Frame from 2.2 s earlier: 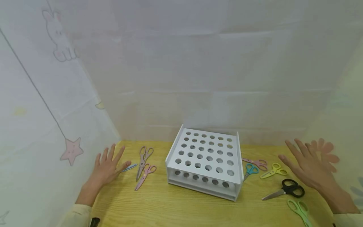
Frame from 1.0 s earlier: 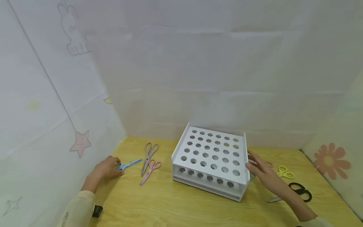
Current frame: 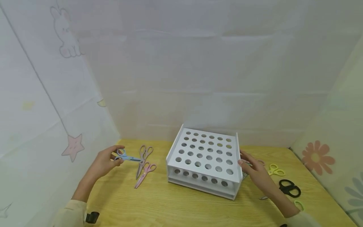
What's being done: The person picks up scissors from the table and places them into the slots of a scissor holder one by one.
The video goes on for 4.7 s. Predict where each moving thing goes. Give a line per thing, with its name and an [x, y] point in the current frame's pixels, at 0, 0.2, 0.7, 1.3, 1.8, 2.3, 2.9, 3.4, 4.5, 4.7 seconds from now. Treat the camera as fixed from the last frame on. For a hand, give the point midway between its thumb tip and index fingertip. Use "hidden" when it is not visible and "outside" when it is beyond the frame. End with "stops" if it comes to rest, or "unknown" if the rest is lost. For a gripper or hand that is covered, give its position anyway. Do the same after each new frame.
light blue scissors: [127, 158] [133, 154] [145, 148] [166, 141] [169, 146] [175, 149] [180, 154] stops
left hand: [127, 154] [132, 150] [140, 139] [164, 133] [170, 137] [178, 141] [186, 152] [187, 154] [168, 141] [162, 140]

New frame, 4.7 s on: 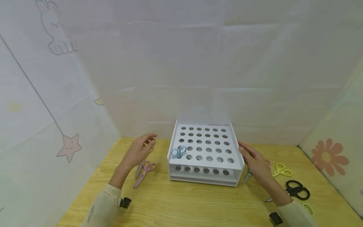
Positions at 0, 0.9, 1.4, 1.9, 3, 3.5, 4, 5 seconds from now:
large grayish-pink scissors: [140, 168] [140, 168] [143, 159] [143, 160] [136, 157] [139, 149] [145, 141] [170, 121]
left hand: [159, 139] [149, 147] [150, 151] [151, 151] [148, 146] [152, 136] [159, 130] [179, 104]

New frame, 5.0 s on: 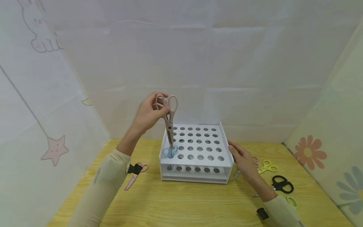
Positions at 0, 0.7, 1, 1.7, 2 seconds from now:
large grayish-pink scissors: [168, 120] [169, 124] [172, 131] [170, 138] [170, 139]
left hand: [171, 103] [173, 109] [177, 119] [175, 132] [175, 130]

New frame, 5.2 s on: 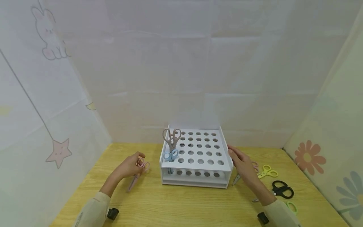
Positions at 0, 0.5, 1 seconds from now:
small pink scissors: [140, 171] [149, 165] [158, 157]
left hand: [148, 163] [159, 157] [167, 150]

